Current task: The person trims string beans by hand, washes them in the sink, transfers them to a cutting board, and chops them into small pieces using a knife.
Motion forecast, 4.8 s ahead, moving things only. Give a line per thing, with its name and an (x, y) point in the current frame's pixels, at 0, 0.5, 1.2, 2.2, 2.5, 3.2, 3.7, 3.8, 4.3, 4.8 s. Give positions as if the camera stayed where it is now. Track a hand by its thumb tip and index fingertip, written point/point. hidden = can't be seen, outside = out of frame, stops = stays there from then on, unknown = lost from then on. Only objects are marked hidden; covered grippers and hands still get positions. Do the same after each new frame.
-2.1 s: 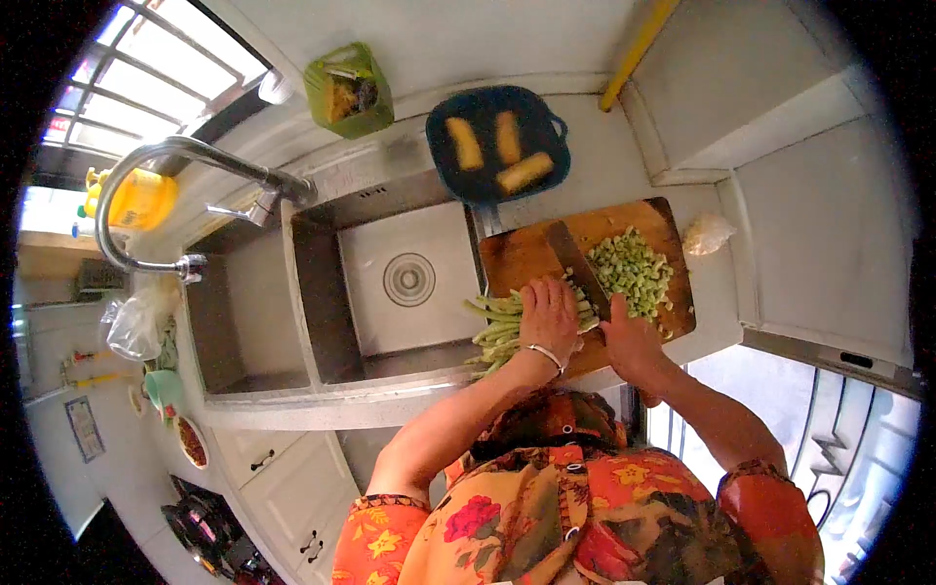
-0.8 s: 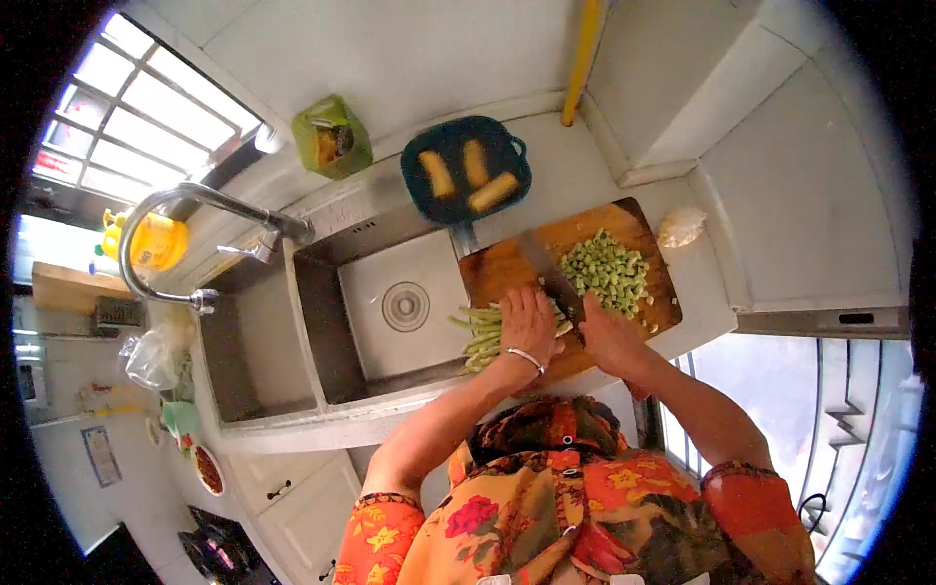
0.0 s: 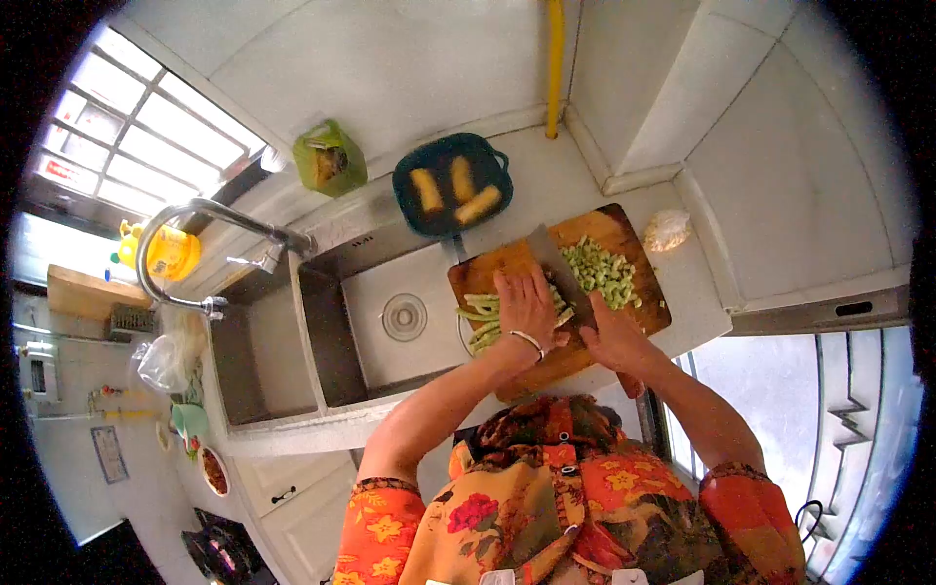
kitchen cleaver: (560, 272) (560, 273) (555, 290) (550, 286) (541, 284) (533, 279) (542, 263) (542, 260) (550, 302) (532, 287)
left hand: (561, 335)/(530, 273) (556, 336)/(521, 274) (553, 331)/(520, 282) (549, 331)/(516, 283) (545, 326)/(520, 288) (547, 329)/(522, 289) (551, 342)/(516, 286) (550, 348)/(511, 280) (541, 357)/(502, 284) (529, 341)/(507, 295)
right hand: (588, 330)/(599, 295) (590, 326)/(593, 296) (600, 343)/(606, 331) (591, 340)/(598, 320) (584, 336)/(590, 322) (573, 337)/(573, 309) (570, 317)/(579, 297) (576, 317)/(585, 298) (593, 354)/(595, 331) (575, 339)/(578, 321)

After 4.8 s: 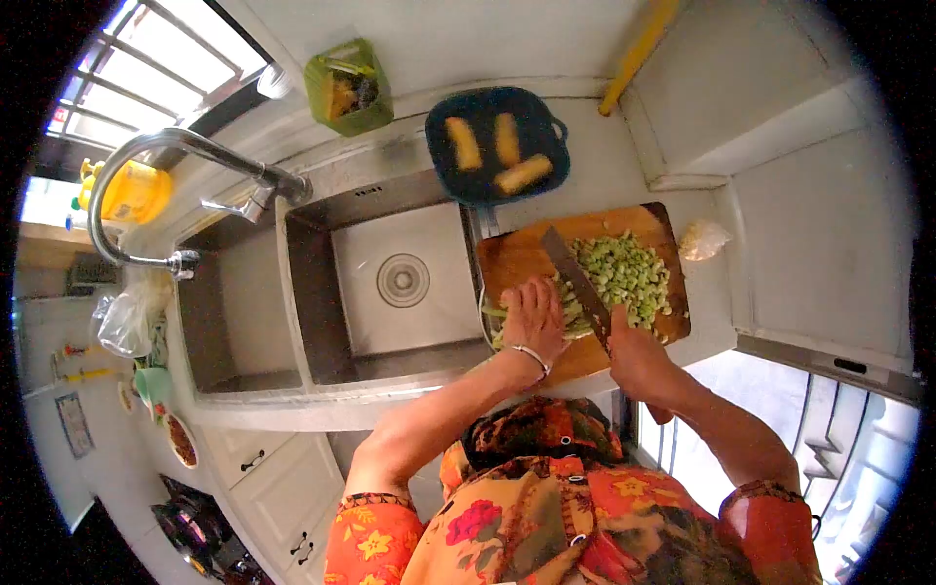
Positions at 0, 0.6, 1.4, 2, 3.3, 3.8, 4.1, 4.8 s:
kitchen cleaver: (578, 282) (598, 263) (563, 264) (584, 292) (575, 286) (574, 302) (555, 280) (582, 288)
left hand: (557, 335)/(543, 283) (562, 337)/(548, 283) (559, 332)/(546, 281) (563, 363)/(544, 281) (558, 344)/(542, 288) (558, 345)/(542, 292) (556, 344)/(543, 294) (559, 358)/(539, 292)
right hand: (616, 348)/(622, 329) (609, 322)/(624, 294) (590, 337)/(604, 320) (616, 355)/(625, 342) (606, 355)/(617, 333) (609, 363)/(616, 340) (582, 344)/(592, 323) (602, 347)/(614, 330)

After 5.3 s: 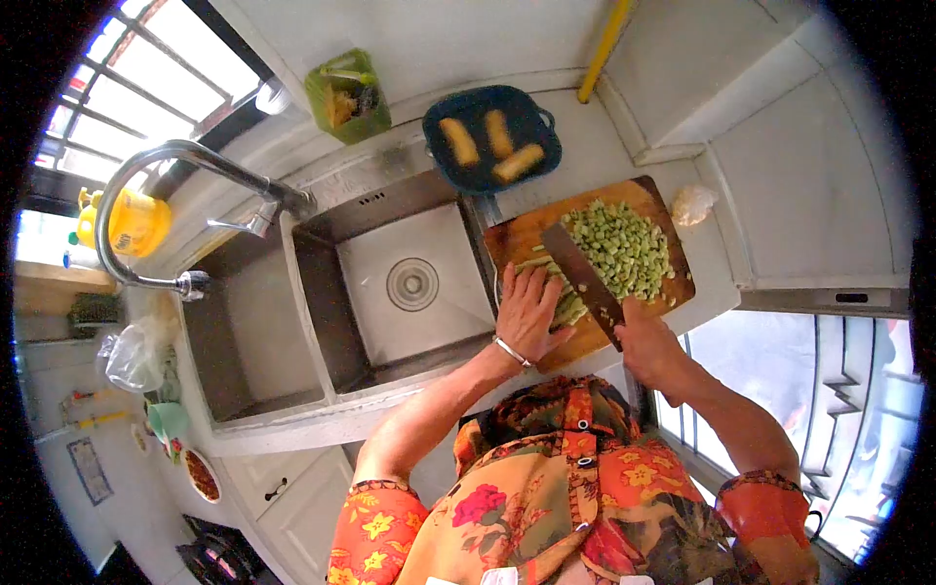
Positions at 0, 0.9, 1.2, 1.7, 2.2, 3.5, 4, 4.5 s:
kitchen cleaver: (584, 281) (591, 282) (584, 281) (571, 272) (570, 254) (583, 256) (603, 244) (586, 273)
bunch of green string beans: (554, 291) (564, 299) (560, 298) (556, 289) (557, 295) (561, 305) (583, 292) (573, 298)
left hand: (570, 330)/(556, 278) (564, 335)/(563, 272) (564, 331)/(561, 276) (561, 319)/(562, 284) (560, 324)/(560, 288) (569, 342)/(563, 295) (581, 323)/(577, 286) (575, 322)/(571, 290)
right hand: (621, 328)/(630, 314) (624, 332)/(636, 320) (624, 330)/(632, 318) (620, 323)/(621, 306) (597, 303)/(607, 290) (601, 297)/(613, 272) (625, 286)/(632, 268) (628, 321)/(633, 300)

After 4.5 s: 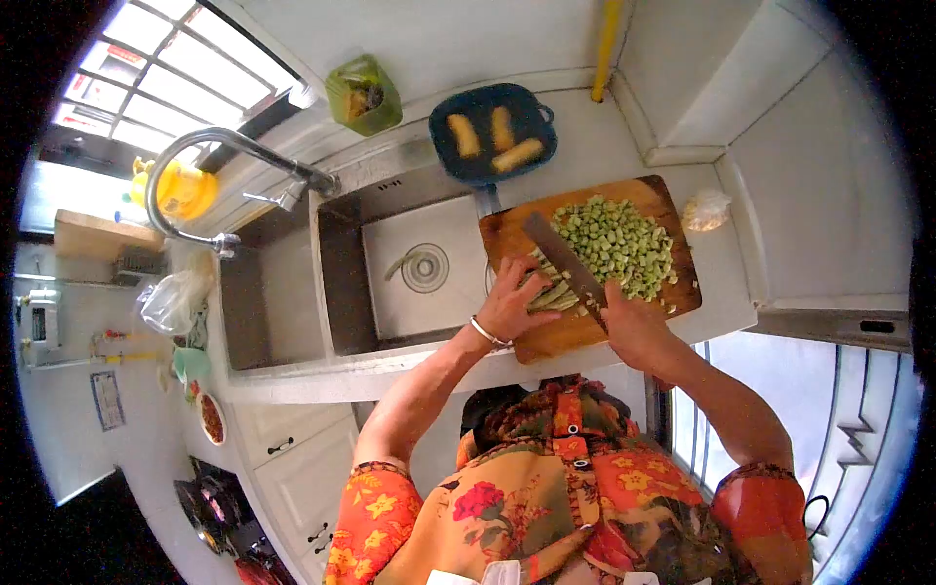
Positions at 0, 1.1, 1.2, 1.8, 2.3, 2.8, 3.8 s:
kitchen cleaver: (565, 263) (552, 254) (549, 261) (536, 236) (540, 266) (525, 252) (533, 249)
right hand: (605, 317)/(614, 296) (594, 314)/(601, 293) (589, 316)/(596, 300) (566, 289)/(578, 269) (590, 321)/(590, 295) (565, 311)/(568, 284) (575, 312)/(575, 287)

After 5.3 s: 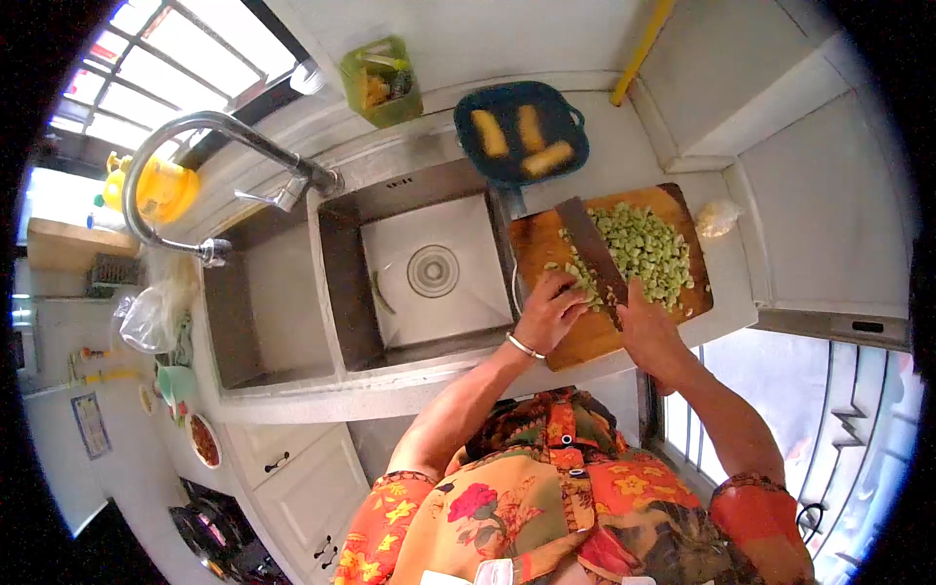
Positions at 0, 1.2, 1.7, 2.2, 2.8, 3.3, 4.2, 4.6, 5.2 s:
kitchen cleaver: (592, 253) (598, 250) (580, 281) (570, 263) (621, 236) (637, 242) (583, 275) stops
left hand: (581, 307)/(583, 295) (581, 312)/(578, 292) (571, 314)/(572, 300) (570, 315)/(574, 304) (581, 300)/(582, 292) (586, 258)/(576, 255) (573, 313)/(571, 289) (572, 304)/(572, 284) (571, 303)/(571, 291)
right hand: (625, 311)/(633, 290) (622, 306)/(633, 285) (623, 344)/(624, 314) (602, 328)/(609, 302) (636, 301)/(651, 280) (650, 309)/(667, 287) (618, 329)/(627, 314) (608, 325)/(617, 308) (614, 325)/(625, 309)

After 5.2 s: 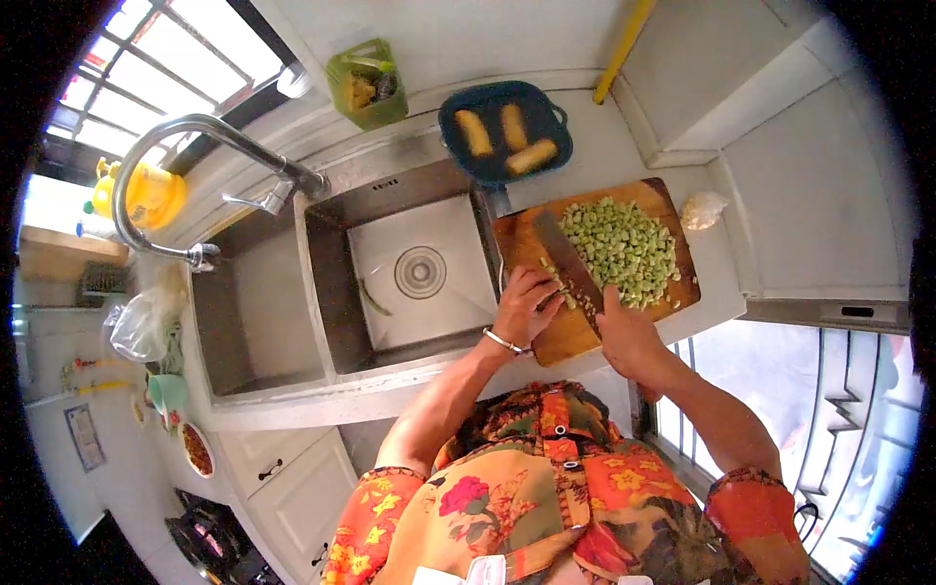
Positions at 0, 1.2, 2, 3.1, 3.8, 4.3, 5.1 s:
kitchen cleaver: (569, 268) (575, 249) (540, 246) (558, 243) (543, 274) (544, 260) (536, 272)
left hand: (559, 297)/(558, 285) (557, 307)/(558, 288) (550, 305)/(552, 292) (554, 314)/(555, 306) (540, 315)/(539, 303) (550, 307)/(551, 302) (535, 311)/(535, 301)
right hand: (602, 317)/(612, 302) (602, 300)/(612, 278) (576, 302)/(580, 270) (576, 298)/(586, 273) (583, 319)/(591, 297) (590, 313)/(596, 283) (590, 330)/(586, 295)

